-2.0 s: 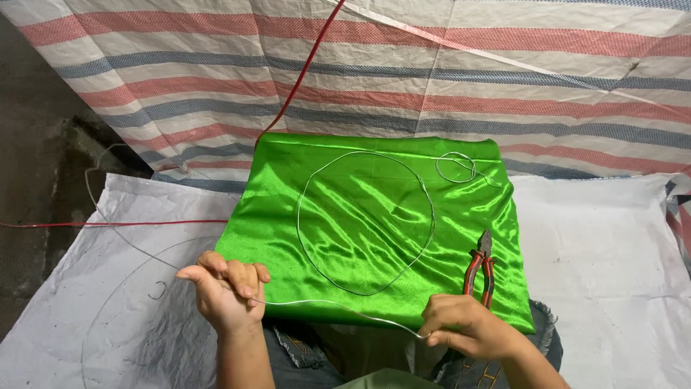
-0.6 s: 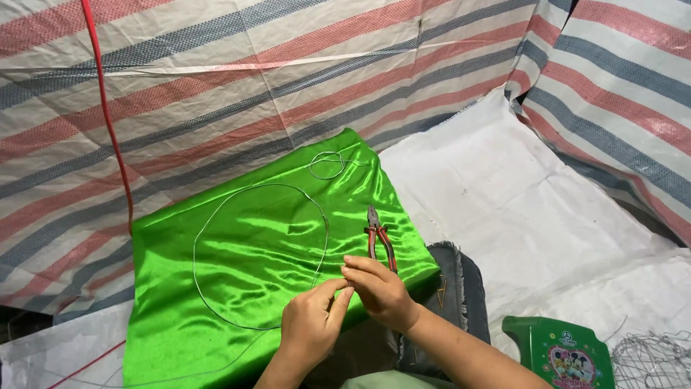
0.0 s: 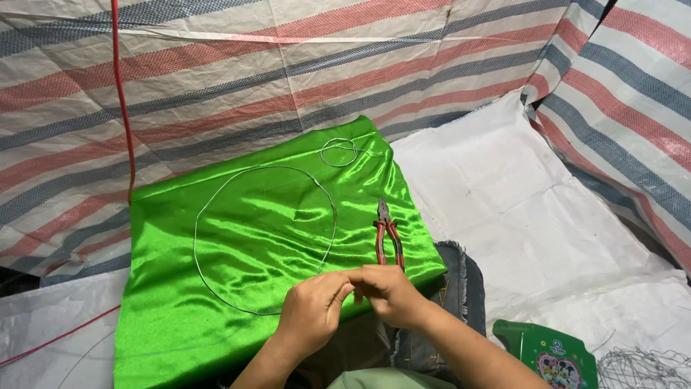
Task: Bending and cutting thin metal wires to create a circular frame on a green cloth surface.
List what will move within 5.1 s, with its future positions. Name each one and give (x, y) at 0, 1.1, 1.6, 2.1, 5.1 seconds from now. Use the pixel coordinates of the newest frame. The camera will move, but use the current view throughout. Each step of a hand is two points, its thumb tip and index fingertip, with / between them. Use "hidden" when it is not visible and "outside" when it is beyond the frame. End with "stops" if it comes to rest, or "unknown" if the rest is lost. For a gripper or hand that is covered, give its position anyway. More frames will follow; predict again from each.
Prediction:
long thin metal wire: (254, 343) (227, 347) (228, 345) (231, 334) (270, 256)
wire mesh basket: (645, 371) hidden hidden hidden outside
left hand: (349, 288)/(353, 279) (326, 264)/(336, 272) (334, 266)/(339, 271) (329, 272)/(330, 268) (268, 264)/(264, 256)
right hand: (367, 297)/(339, 281) (350, 266)/(355, 261) (362, 239)/(358, 242) (353, 245)/(351, 242) outside

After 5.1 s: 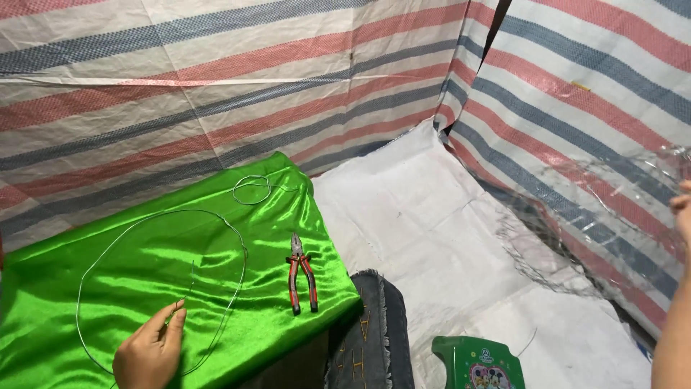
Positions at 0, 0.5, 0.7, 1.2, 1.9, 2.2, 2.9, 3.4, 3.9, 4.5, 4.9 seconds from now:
long thin metal wire: (181, 306) (157, 328) (155, 327) (153, 323) (159, 314) (161, 313) (159, 311) (159, 311) (158, 312) (156, 312) outside
wire mesh basket: (594, 221) (404, 174) (389, 175) (403, 192) (407, 199) (406, 198) (399, 195) (386, 202) (386, 211) (403, 217) (406, 263)
left hand: (178, 315)/(175, 306) (158, 335)/(156, 325) (157, 334)/(153, 324) (154, 330)/(154, 316) (157, 323)/(156, 310) (157, 323)/(156, 311) (156, 322)/(154, 309) (157, 321)/(155, 309) (154, 323)/(153, 310) (152, 323)/(153, 306) (147, 320)/(150, 309)
right hand: outside/(680, 175) (564, 94)/(547, 108) (541, 93)/(526, 109) (536, 106)/(522, 122) (532, 120)/(517, 129) (527, 127)/(512, 134) (502, 152)/(494, 154) (506, 151)/(497, 159) (502, 155)/(494, 160) (496, 172)/(489, 173) (465, 226)/(460, 228)

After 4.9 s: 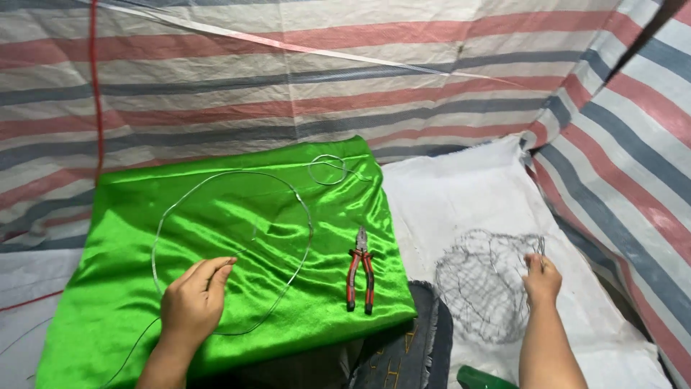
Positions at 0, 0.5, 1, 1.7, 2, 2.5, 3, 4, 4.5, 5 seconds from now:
long thin metal wire: (158, 321) (93, 331) (94, 338) (123, 220) (212, 191) (341, 117) (346, 123) (275, 165) (216, 194) (242, 209)
wire mesh basket: (488, 284) (476, 312) stops
left hand: (225, 270)/(229, 260) (195, 269)/(196, 263) (201, 298)/(207, 290) outside outside (150, 215)/(150, 187) (182, 202)/(198, 175) (151, 222)/(167, 236) (44, 224)/(118, 196) (136, 205)/(170, 206)
right hand: (535, 257)/(528, 257) (543, 315)/(575, 309) (281, 275)/(276, 269) (335, 189)/(326, 195) (410, 210)/(400, 211) (304, 251)/(289, 250) (270, 187)/(256, 168) (201, 263)/(197, 251) (198, 275)/(190, 287) (194, 279)/(191, 286)

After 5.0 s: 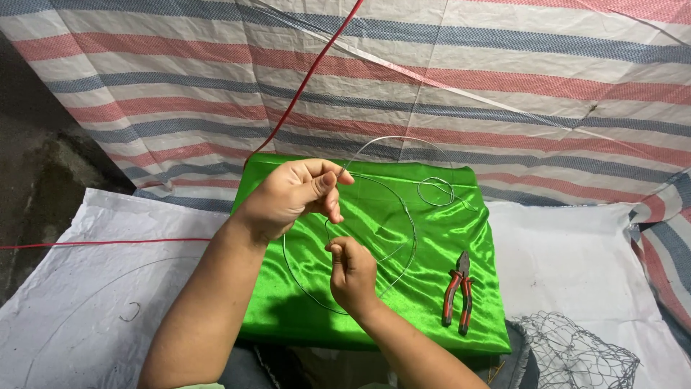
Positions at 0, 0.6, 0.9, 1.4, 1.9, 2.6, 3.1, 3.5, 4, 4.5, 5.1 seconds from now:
long thin metal wire: (394, 194) (393, 201) (394, 205) (368, 196) (346, 210) (354, 235) (354, 239) (352, 242) (360, 231) (364, 237) (362, 241)
left hand: (333, 172)/(345, 179) (318, 163)/(323, 171) (324, 175)/(334, 183) (300, 177)/(318, 189) (269, 171)/(295, 178) (311, 210)/(311, 216) (310, 206)/(316, 202) (324, 210)/(323, 221) (325, 230)/(289, 210) (309, 236)/(312, 215) (316, 234)/(315, 216)
right hand: (334, 244)/(327, 249) (350, 244)/(348, 247) (352, 237)/(349, 238) (397, 208)/(406, 191) (425, 190)/(413, 183) (405, 223)/(401, 221) (389, 220)/(395, 197) (326, 208)/(321, 200) (348, 164)/(347, 169) (357, 171)/(354, 172) (363, 171)/(360, 174)

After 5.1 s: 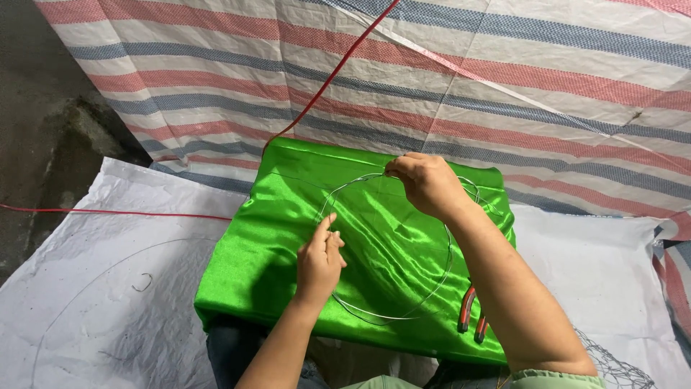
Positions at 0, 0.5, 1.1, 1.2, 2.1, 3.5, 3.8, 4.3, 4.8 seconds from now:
long thin metal wire: (383, 245) (385, 243) (389, 243) (391, 244) (392, 236) (390, 207) (389, 224) (388, 246) (388, 241)
left hand: (334, 234)/(333, 214) (364, 198)/(359, 175) (364, 192)/(361, 188) (362, 192)/(362, 190) (343, 198)/(346, 204) (331, 175)/(333, 172) (337, 188)/(339, 189) (341, 210)/(340, 219) (336, 209)/(338, 209)
right hand: (390, 171)/(387, 174) (385, 177)/(385, 179) (392, 180)/(395, 182) (393, 181)/(396, 182) (418, 183)/(420, 168) (365, 265)/(362, 262) (365, 287)/(357, 268) (377, 297)/(363, 281) (374, 296)/(360, 281)

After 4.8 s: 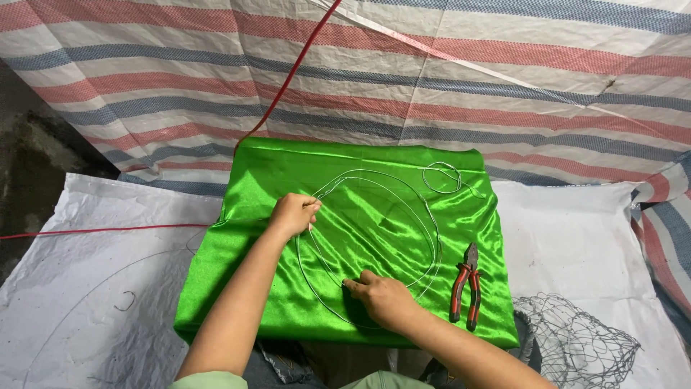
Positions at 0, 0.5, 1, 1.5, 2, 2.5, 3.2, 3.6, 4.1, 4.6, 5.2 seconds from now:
long thin metal wire: (373, 236) (375, 236) (373, 231) (365, 246) (371, 242) (365, 241) (354, 241) (355, 241) (343, 246) (341, 237) (342, 230)
left hand: (316, 208)/(319, 207) (323, 204)/(327, 195) (270, 167)/(278, 161) (326, 203)/(301, 187) (321, 228)/(309, 206) (317, 211)/(322, 207) (313, 203)/(315, 207) (317, 200)/(321, 202) (311, 201)/(312, 201) (307, 197)/(305, 199) (304, 192)/(303, 195)
right hand: (363, 293)/(348, 279) (348, 192)/(338, 176) (363, 150)/(358, 149) (380, 180)/(375, 175) (388, 186)/(385, 181) (395, 189)/(390, 184) (396, 195)/(388, 186) (376, 184)/(372, 177) (373, 192)/(373, 187) (668, 320)/(661, 318) (671, 365)/(669, 360)

